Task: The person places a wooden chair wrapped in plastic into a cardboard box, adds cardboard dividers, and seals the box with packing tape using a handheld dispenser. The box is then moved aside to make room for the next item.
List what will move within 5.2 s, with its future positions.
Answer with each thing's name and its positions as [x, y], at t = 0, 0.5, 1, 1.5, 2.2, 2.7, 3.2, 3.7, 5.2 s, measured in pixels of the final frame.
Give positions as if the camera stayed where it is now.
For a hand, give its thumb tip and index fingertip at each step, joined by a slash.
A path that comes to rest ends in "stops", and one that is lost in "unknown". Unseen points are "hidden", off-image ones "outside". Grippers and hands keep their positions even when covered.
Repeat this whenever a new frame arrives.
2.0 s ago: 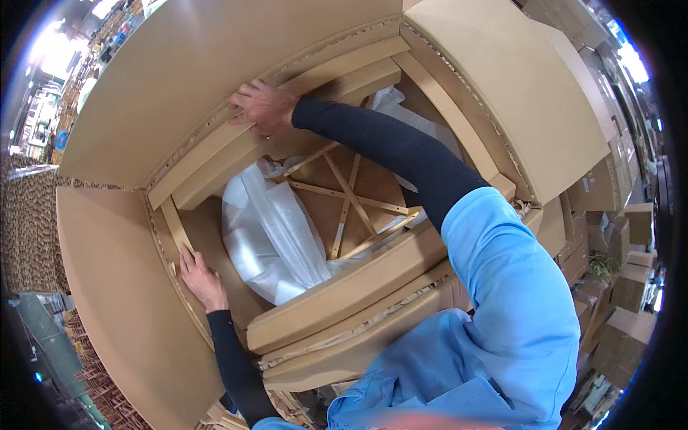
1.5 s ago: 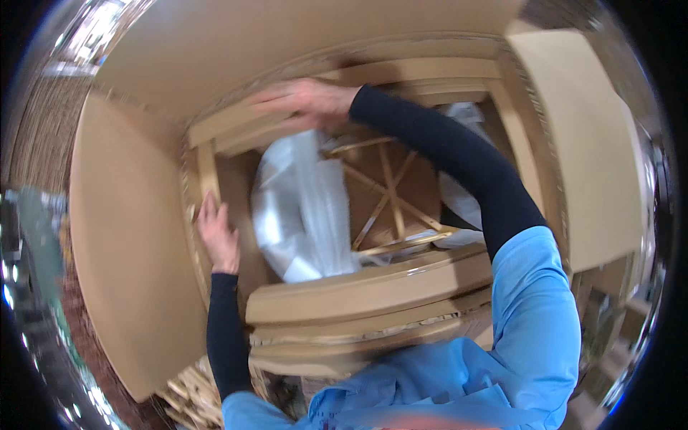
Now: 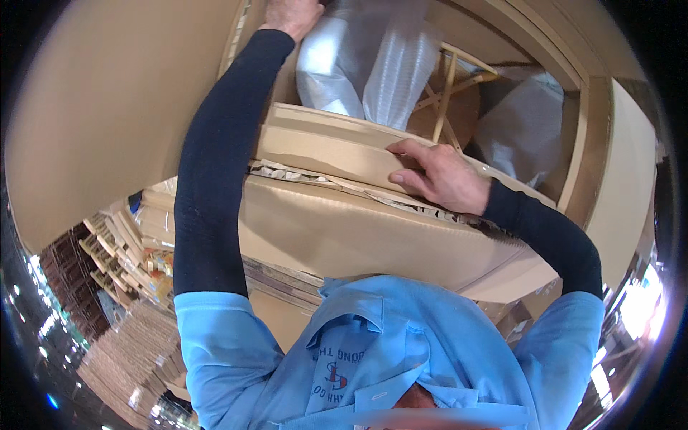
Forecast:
long folded cardboard strip: [398, 159] [483, 200] [469, 200] [466, 200] [469, 216] [486, 218] [471, 211] [469, 187] [469, 187]
left hand: outside [461, 99]/[460, 64] [566, 172]/[554, 143] [523, 215]/[519, 208] [524, 220]/[519, 211] [525, 219]/[517, 210] [514, 208]/[518, 207] [506, 140]/[487, 120] [149, 3]/outside
right hand: [394, 179]/[393, 155] [569, 211]/[589, 184] [540, 245]/[546, 235] [536, 228]/[542, 225] [529, 244]/[537, 232] [538, 238]/[544, 235] [513, 224]/[519, 195] [508, 190]/[517, 154] [486, 194]/[482, 212]

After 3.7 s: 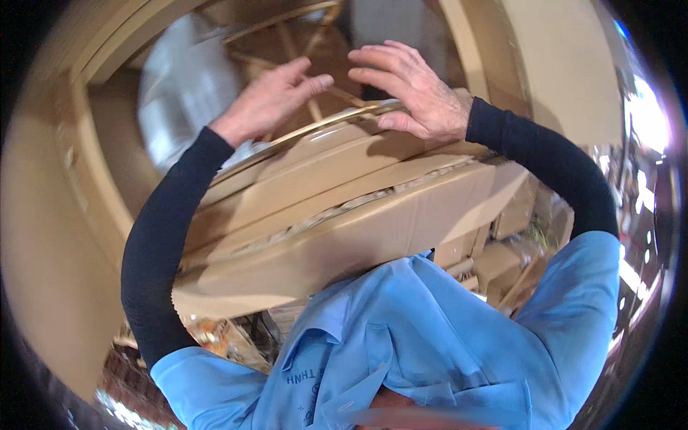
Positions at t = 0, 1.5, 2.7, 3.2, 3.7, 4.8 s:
left hand: [331, 84]/[312, 76] [49, 208]/[51, 194] unknown
right hand: [380, 127]/[361, 83] [352, 153]/[367, 169] [384, 206]/[409, 187] unknown

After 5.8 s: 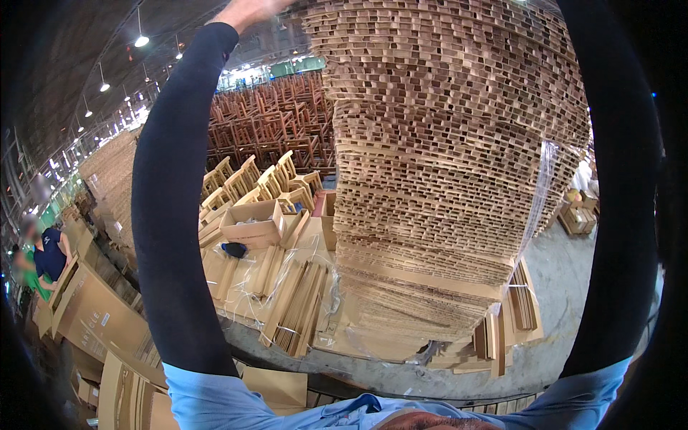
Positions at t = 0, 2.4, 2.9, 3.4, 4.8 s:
large cardboard box with flaps: [134, 400] outside outside outside outside
flat cardboard divider sheet: hidden hidden hidden [110, 397] outside
orange tape dispenser with tape roll: hidden hidden hidden [62, 210] [150, 326]

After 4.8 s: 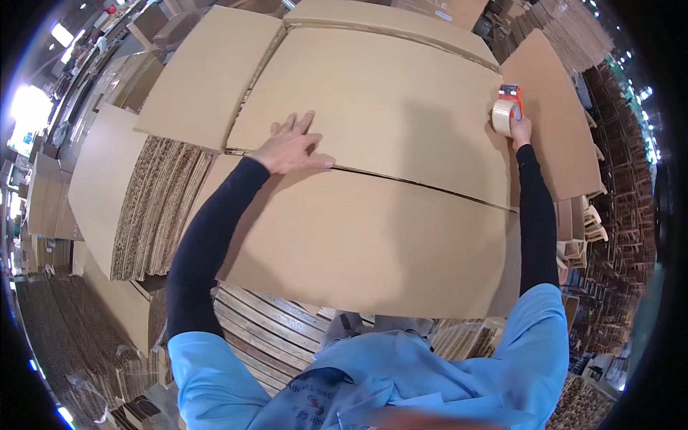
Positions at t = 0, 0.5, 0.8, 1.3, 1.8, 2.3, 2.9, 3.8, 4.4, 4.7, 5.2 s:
large cardboard box with flaps: [371, 140] [371, 140] [371, 140] [371, 140] [362, 126] [366, 126] [373, 133] [374, 123] [370, 100] [377, 103] [396, 112]
flat cardboard divider sheet: [371, 107] [391, 117] [397, 112] [406, 61] stops
orange tape dispenser with tape roll: [506, 111] [489, 118] [484, 113] [577, 202] [565, 209] [438, 135] [480, 124] [629, 208] [522, 148] [567, 207] [444, 130]
left hand: [328, 163]/[306, 151] [333, 154]/[319, 135] [394, 156]/[381, 132] [343, 179]/[325, 169] [291, 173]/[278, 164] [281, 156]/[263, 147] [277, 165]/[278, 146] [218, 118]/[219, 123] [275, 80]/[228, 58] [342, 81]/[328, 75] [317, 5]/[304, 7]
right hand: [512, 112]/[513, 114] [493, 119]/[490, 119] [484, 122]/[488, 115] [562, 181]/[561, 175] [505, 192]/[503, 184] [438, 131]/[427, 127] [468, 118]/[464, 108] [636, 205]/[617, 184] [550, 173]/[546, 167] [562, 193]/[562, 184] [440, 126]/[434, 118]

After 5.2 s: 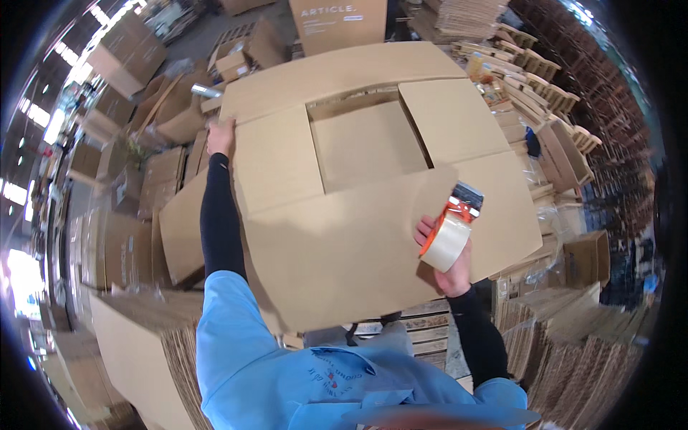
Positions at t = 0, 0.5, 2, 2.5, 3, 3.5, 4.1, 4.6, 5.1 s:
large cardboard box with flaps: [371, 177] [351, 191] [378, 185] [380, 193] [382, 190] [400, 191] [401, 187] [432, 172] [413, 166]
orange tape dispenser with tape roll: [451, 228] [468, 237] [518, 116] [513, 139] [511, 156] [539, 178] [453, 214] [455, 187] [455, 187]
left hand: [229, 116]/[217, 121] [232, 188]/[236, 183] [304, 205]/[286, 190] [237, 194]/[229, 192] [335, 112]/[323, 105] [381, 97]/[370, 100] [417, 88]/[410, 83] [424, 81]/[413, 79] [426, 88]/[413, 82]
right hand: [447, 227]/[435, 216] [478, 239]/[465, 219] [514, 111]/[514, 119] [514, 143]/[507, 140] [510, 158]/[505, 156] [538, 176]/[533, 163] [466, 219]/[475, 206] [500, 242]/[521, 240] [495, 228]/[517, 227]

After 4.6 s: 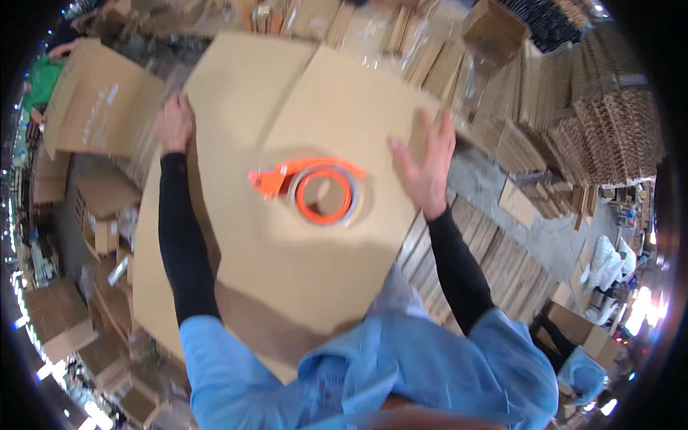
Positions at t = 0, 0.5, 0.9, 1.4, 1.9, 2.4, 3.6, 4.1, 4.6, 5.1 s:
large cardboard box with flaps: [274, 177] [258, 190] [257, 180] [251, 213] [238, 238] [239, 234] [214, 198] [214, 198] [231, 153] [208, 159]
orange tape dispenser with tape roll: [314, 189] [314, 189] [314, 189] [314, 189] [149, 163] [149, 178] [365, 275] [413, 241] [337, 113] [273, 72]
left hand: [184, 93]/[179, 101] [191, 98]/[181, 104] [190, 99]/[181, 106] [142, 184]/[144, 189] [151, 175]/[149, 173] [144, 169]/[146, 172] [282, 203]/[242, 191] [324, 261]/[298, 236] [184, 62]/[172, 78] [214, 78]/[198, 84]
right hand: [410, 145]/[429, 119] [390, 130]/[410, 101] [273, 47]/[299, 46] [319, 85]/[316, 64] [182, 131]/[164, 109] [152, 165]/[154, 152] [389, 300]/[374, 284] [418, 235]/[390, 221] [351, 119]/[338, 89] [293, 77]/[277, 64]

